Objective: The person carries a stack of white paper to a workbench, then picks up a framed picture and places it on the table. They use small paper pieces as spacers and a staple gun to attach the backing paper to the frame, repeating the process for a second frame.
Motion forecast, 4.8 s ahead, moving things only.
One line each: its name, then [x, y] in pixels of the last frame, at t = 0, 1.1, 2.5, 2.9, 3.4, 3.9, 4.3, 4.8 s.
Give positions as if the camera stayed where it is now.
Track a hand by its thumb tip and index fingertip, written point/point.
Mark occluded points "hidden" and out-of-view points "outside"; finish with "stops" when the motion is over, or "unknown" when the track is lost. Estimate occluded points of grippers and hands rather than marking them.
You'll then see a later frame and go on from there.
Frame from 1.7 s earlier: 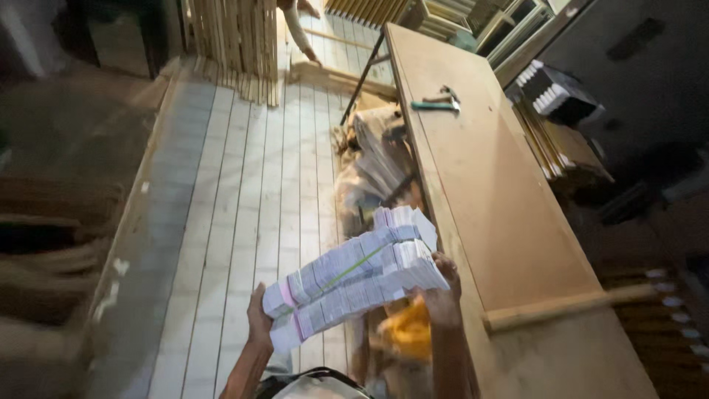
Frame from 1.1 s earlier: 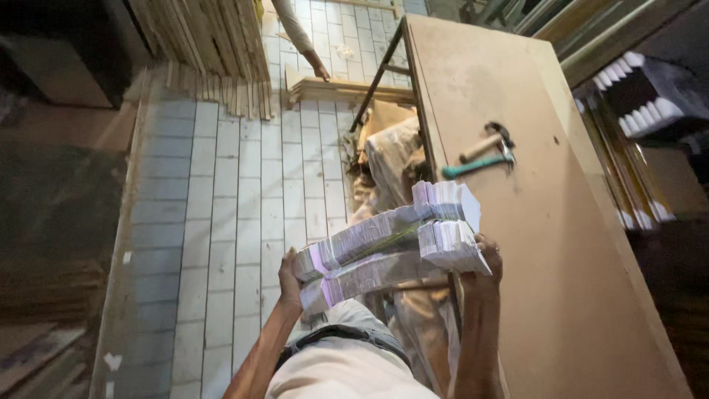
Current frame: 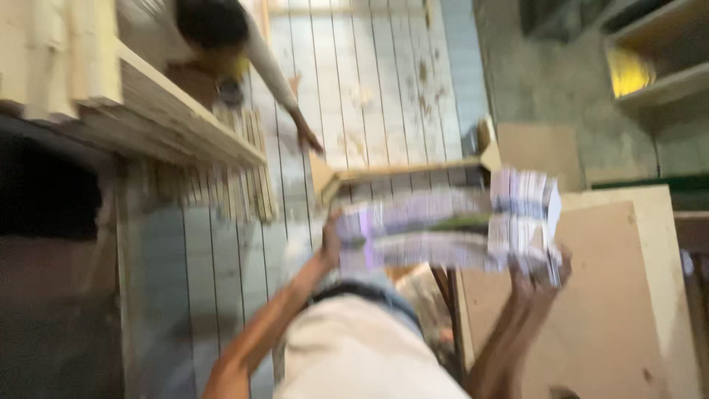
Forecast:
large paper bundle with green strap: [445, 229] outside outside outside outside outside outside outside
left hand: [340, 205]/[364, 210] outside outside outside outside outside outside outside
right hand: [561, 241]/[544, 230] outside outside outside outside outside outside outside

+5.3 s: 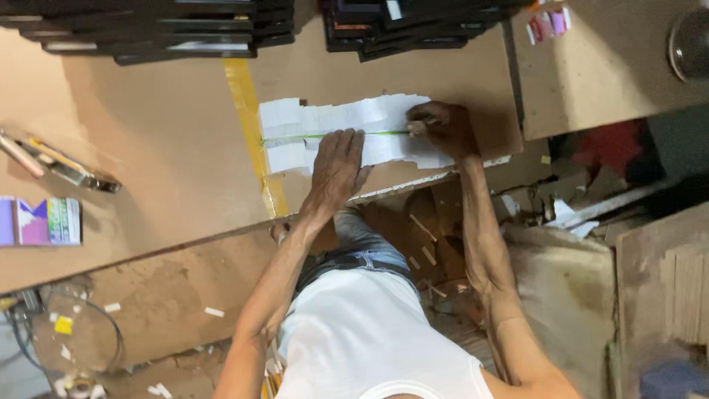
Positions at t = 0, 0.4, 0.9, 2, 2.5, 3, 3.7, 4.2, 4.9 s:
large paper bundle with green strap: [346, 133] [345, 137] [349, 144] [340, 154] [337, 147] [335, 142] [333, 125] [326, 109] [339, 115]
left hand: [371, 167]/[360, 132] [368, 170]/[356, 144] [377, 169]/[370, 166] [370, 178]/[363, 177] [383, 172]/[367, 172] [378, 156]/[366, 144] [379, 139]/[351, 126] [370, 114]/[359, 120] [373, 111]/[342, 101]
right hand: [412, 125]/[412, 116] [370, 129]/[358, 96] [392, 154]/[367, 103] [386, 140]/[358, 89] [380, 144]/[355, 95] [391, 145]/[358, 102] [372, 108]/[351, 94] [372, 65]/[348, 61] [401, 32]/[383, 20]

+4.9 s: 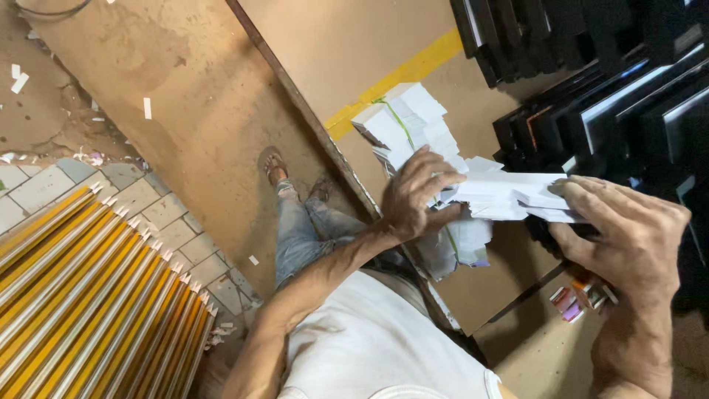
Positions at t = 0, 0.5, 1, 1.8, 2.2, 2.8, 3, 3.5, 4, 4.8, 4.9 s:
small stack of purple and white paper pieces: [507, 195] [437, 136] [446, 127] outside outside outside outside outside outside outside outside
left hand: [462, 206]/[460, 173] [413, 149]/[415, 89] [433, 127]/[431, 87] [283, 87]/[275, 6] outside outside outside outside outside outside outside
right hand: [551, 203]/[558, 183] [438, 150]/[456, 126] [456, 138]/[482, 106] outside outside outside outside outside outside outside outside

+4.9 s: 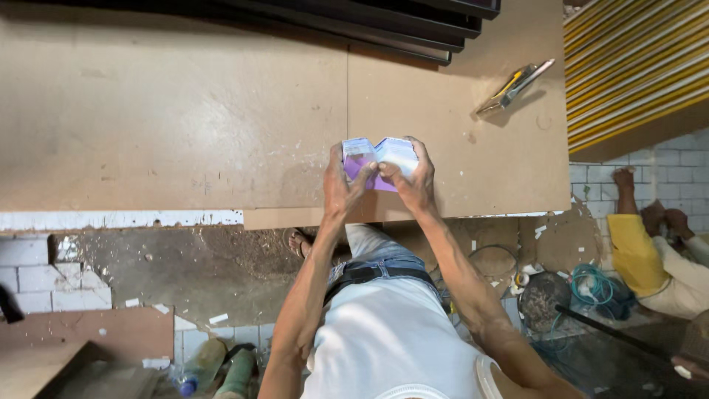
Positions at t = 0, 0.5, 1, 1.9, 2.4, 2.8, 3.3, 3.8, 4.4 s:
small stack of purple and white paper pieces: [378, 162] [405, 82] [394, 91] [385, 87] stops
left hand: [373, 162]/[350, 142] [295, 160]/[278, 145] [291, 196]/[280, 185] [211, 193]/[195, 184] outside unknown
right hand: [385, 165]/[399, 141] [410, 75]/[410, 74] [403, 117]/[425, 81] [378, 124]/[381, 85] outside unknown

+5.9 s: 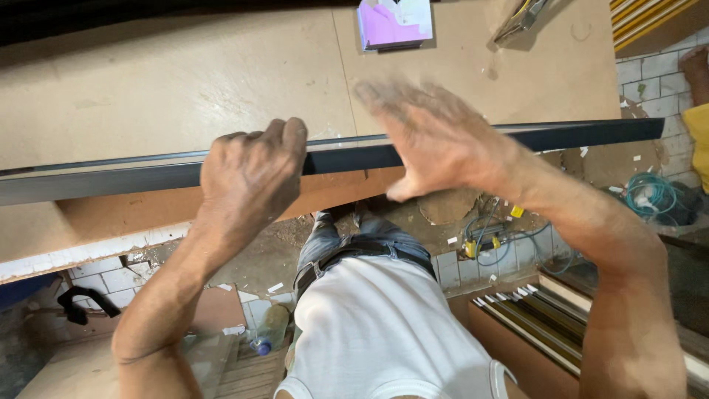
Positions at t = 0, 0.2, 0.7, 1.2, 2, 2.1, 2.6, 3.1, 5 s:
small stack of purple and white paper pieces: [395, 22] [395, 22] [395, 22] [395, 22] [395, 22] [395, 22] [395, 22] [395, 22] outside
black-framed blossom picture: [321, 158] [310, 155] [279, 134] [159, 175] [265, 107] [264, 114] [237, 172] [250, 167] [250, 167]
left hand: [274, 152]/[277, 150] [268, 141]/[271, 142] [231, 148]/[208, 129] [105, 130]/outside [160, 54]/[94, 38] [164, 63]/[101, 49] [200, 111]/[169, 91] [315, 70]/[297, 41] [359, 105]/[350, 96]
right hand: [403, 206]/[400, 62] [481, 177]/[539, 74] [499, 204]/[400, 266] [344, 171]/[282, 57] [513, 94]/[519, 97] [500, 104]/[506, 108] [466, 131]/[469, 139] [424, 49]/[443, 35] outside

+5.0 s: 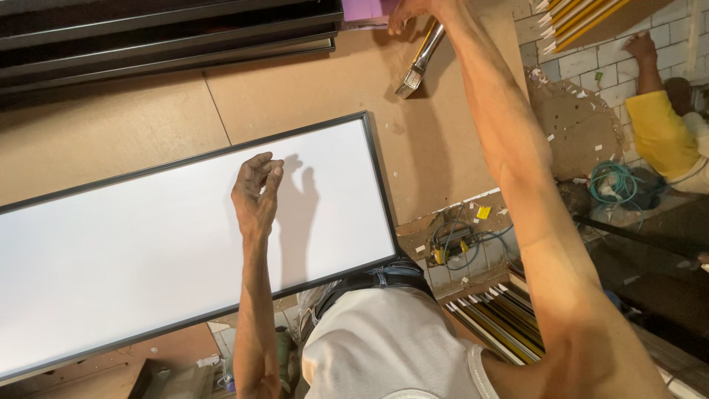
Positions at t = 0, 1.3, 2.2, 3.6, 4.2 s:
small stack of purple and white paper pieces: [368, 11] [378, 41] stops
single purple and white paper corner piece: hidden hidden [390, 108] [353, 145] [366, 133]
left hand: [277, 168]/[269, 157] [310, 153]/[301, 138] [370, 86]/[368, 83] [339, 133]/[343, 130] [369, 166]/[360, 136]

